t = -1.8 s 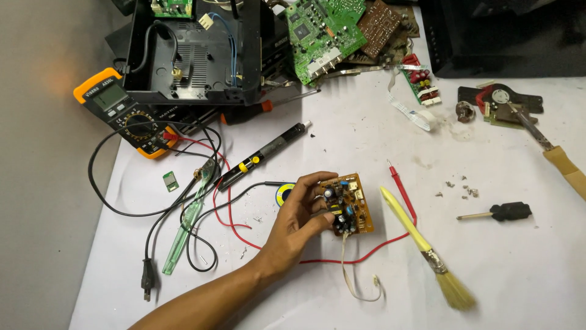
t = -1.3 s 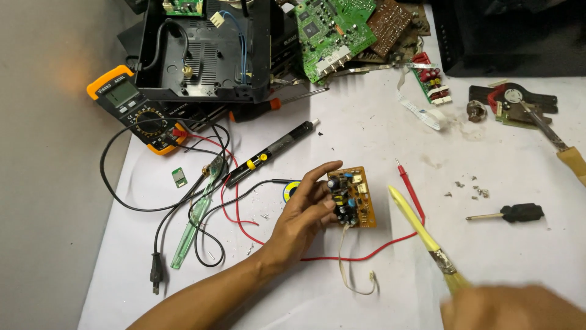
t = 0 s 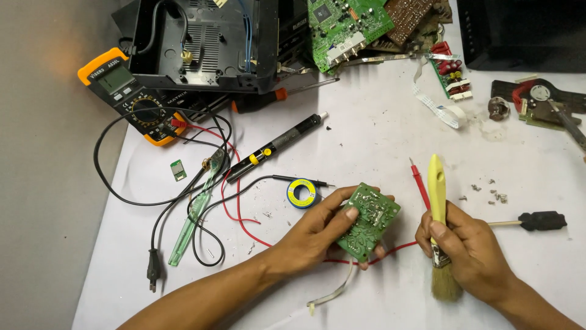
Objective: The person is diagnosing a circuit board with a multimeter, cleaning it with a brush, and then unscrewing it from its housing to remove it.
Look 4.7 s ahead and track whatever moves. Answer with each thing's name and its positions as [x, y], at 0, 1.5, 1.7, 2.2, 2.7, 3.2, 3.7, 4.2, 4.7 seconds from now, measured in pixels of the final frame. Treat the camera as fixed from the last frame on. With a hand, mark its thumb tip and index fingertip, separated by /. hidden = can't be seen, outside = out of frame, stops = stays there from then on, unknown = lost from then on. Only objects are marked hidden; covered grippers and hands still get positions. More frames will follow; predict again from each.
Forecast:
yellow-handled paintbrush: [440, 231] [435, 227] [435, 228] [434, 227] [434, 227] [433, 227] [461, 211] [468, 243] [431, 292]
left hand: [356, 210]/[376, 194] [349, 214]/[374, 178] [348, 217]/[377, 182] [347, 230]/[381, 184] [353, 226]/[382, 185] [354, 233]/[381, 184] [362, 242]/[371, 174] [369, 251]/[370, 172] [370, 256]/[370, 174]
right hand: [435, 222]/[430, 240] [427, 220]/[421, 234] [427, 219]/[420, 236] [426, 219]/[420, 235] [425, 219]/[418, 234] [426, 219]/[418, 233] [460, 209]/[448, 211] [447, 241]/[445, 220] [418, 290]/[411, 267]

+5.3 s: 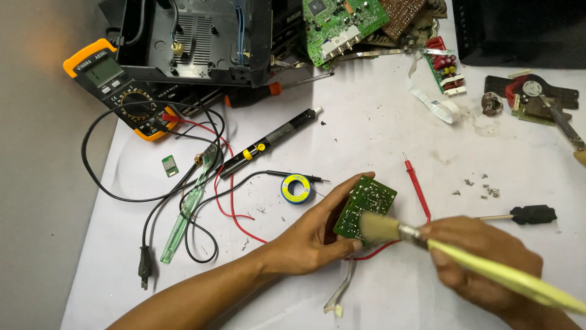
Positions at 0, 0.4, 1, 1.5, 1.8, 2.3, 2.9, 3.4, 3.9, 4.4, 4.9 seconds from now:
small circuit board with ribbon cable: [364, 210] [364, 210] [349, 204] [344, 201] [345, 207] [352, 211] [346, 223] [347, 233] [350, 231] [365, 219] [380, 245]
yellow-handled paintbrush: [467, 259] [472, 267] [489, 229] [486, 227] [482, 228] [477, 227] [473, 225] [474, 225] [472, 217] [426, 261] [428, 261]
left hand: [363, 243]/[371, 175] [359, 245]/[370, 173] [347, 226]/[362, 172] [337, 204]/[361, 197] [329, 186]/[370, 193] [337, 192]/[367, 182] [340, 198]/[361, 210] [340, 213]/[358, 221] [344, 211]/[365, 219] [353, 209]/[373, 170] [384, 268]/[401, 207]
right hand: [438, 247]/[433, 231] [442, 248]/[434, 234] [459, 216]/[460, 197] [452, 215]/[453, 191] [448, 217]/[448, 193] [445, 216]/[448, 190] [442, 215]/[448, 188] [443, 215]/[448, 188] [447, 212]/[439, 202] [415, 233]/[436, 241] [397, 242]/[401, 225]

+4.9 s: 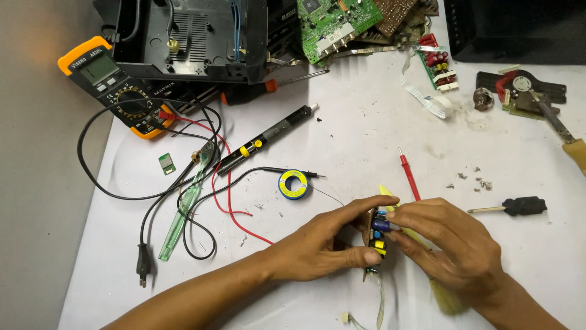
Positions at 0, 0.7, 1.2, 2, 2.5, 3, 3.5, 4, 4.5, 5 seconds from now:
small circuit board with ribbon cable: [375, 237] [376, 242] [374, 237] [373, 218] [374, 224] [366, 227] [363, 224] [336, 195] [323, 155] [366, 139]
left hand: [379, 259]/[395, 200] [381, 263]/[399, 211] [381, 271]/[389, 197] [366, 242]/[375, 194] [361, 236]/[385, 210] [372, 247]/[382, 211] [368, 245]/[370, 198] [346, 211]/[338, 170] [326, 173]/[325, 133] [358, 155]/[362, 120]
right hand: [391, 233]/[396, 216] [397, 244]/[394, 233] [399, 230]/[407, 220] [392, 236]/[412, 225] [390, 240]/[416, 211] [383, 249]/[395, 218] [387, 236]/[389, 217] [402, 222]/[401, 190] [400, 221]/[395, 192] [403, 222]/[398, 196]

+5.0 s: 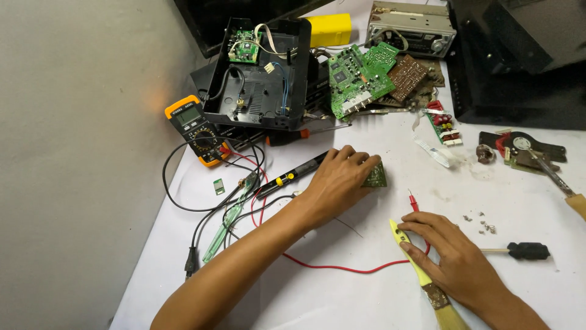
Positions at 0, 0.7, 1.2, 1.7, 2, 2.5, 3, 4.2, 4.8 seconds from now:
small circuit board with ribbon cable: [374, 175] [378, 150] stops
open black housing with green board and power cord: [259, 73] [259, 73] [261, 73] [264, 59] [318, 106] [335, 164] [234, 89] [365, 248] [372, 269]
short black-handled screwdriver: [519, 250] [519, 250] [519, 250] [519, 250] [519, 250] [519, 250] [519, 250] [508, 251] [501, 236]
left hand: [371, 191]/[374, 163] [388, 151]/[386, 120] [228, 55]/[212, 52] [221, 43]/[212, 65] [268, 85]/[265, 92] [291, 135]/[290, 118] [188, 59]/[196, 74] [339, 199]/[339, 192] [351, 229]/[354, 218]
right hand: [405, 247]/[401, 225] [404, 249]/[401, 225] [406, 249]/[401, 224] [407, 248]/[402, 225] [405, 253]/[404, 226] [424, 238]/[421, 218] [422, 241]/[420, 221] [512, 263]/[505, 239] [499, 247]/[502, 228]

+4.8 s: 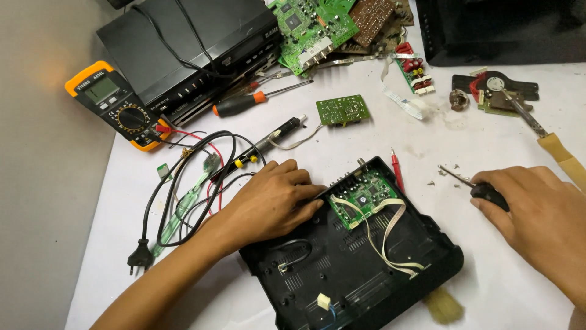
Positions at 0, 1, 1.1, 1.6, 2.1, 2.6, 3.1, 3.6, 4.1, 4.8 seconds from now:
short black-handled screwdriver: [479, 190] [431, 203] [432, 203] [422, 214] [422, 214] [420, 213] [417, 210] [414, 207] [415, 214] [413, 220]
left hand: [322, 206]/[324, 192] [333, 196]/[342, 175] [333, 196]/[343, 177] [344, 174]/[357, 152] [372, 166]/[373, 165] stops
right hand: [477, 201]/[480, 180] [417, 213]/[421, 207] [417, 212]/[419, 203] [410, 226]/[414, 219] [411, 225]/[414, 217] [409, 224]/[415, 216] [407, 221]/[403, 202] [408, 219]/[402, 202] [400, 225]/[394, 205] [402, 223]/[396, 207]

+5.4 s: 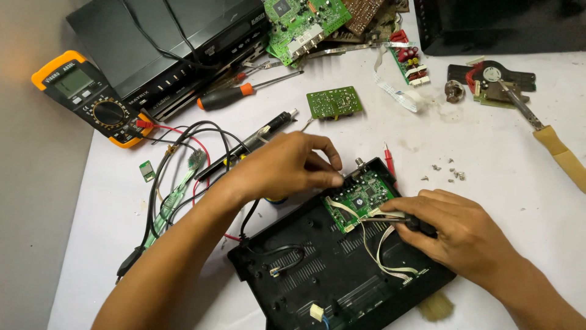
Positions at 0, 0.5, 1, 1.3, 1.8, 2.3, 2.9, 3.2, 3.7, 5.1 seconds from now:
open black housing with green board and power cord: [342, 254] [335, 256] [342, 264] [343, 263] [326, 250] [337, 246] stops
short black-handled screwdriver: [407, 221] [412, 226] [432, 254] [433, 255] [409, 225] [407, 219] [407, 218] [406, 218] [407, 217] [427, 196]
left hand: [340, 184]/[336, 172] [319, 223]/[327, 191] [337, 287]/[330, 219] [339, 292]/[332, 222] [335, 163]/[356, 141] [354, 173]/[369, 157] [357, 173]/[368, 158] [356, 173]/[378, 141] [356, 173]/[376, 151] [356, 171]/[373, 141]
right hand: [395, 226]/[385, 206] [398, 232]/[390, 212] [418, 248]/[418, 242] [420, 248]/[421, 244] [395, 224]/[395, 215] [395, 222]/[394, 207] [396, 222]/[394, 208] [397, 222]/[394, 209] [397, 221]/[395, 208] [412, 196]/[408, 181]

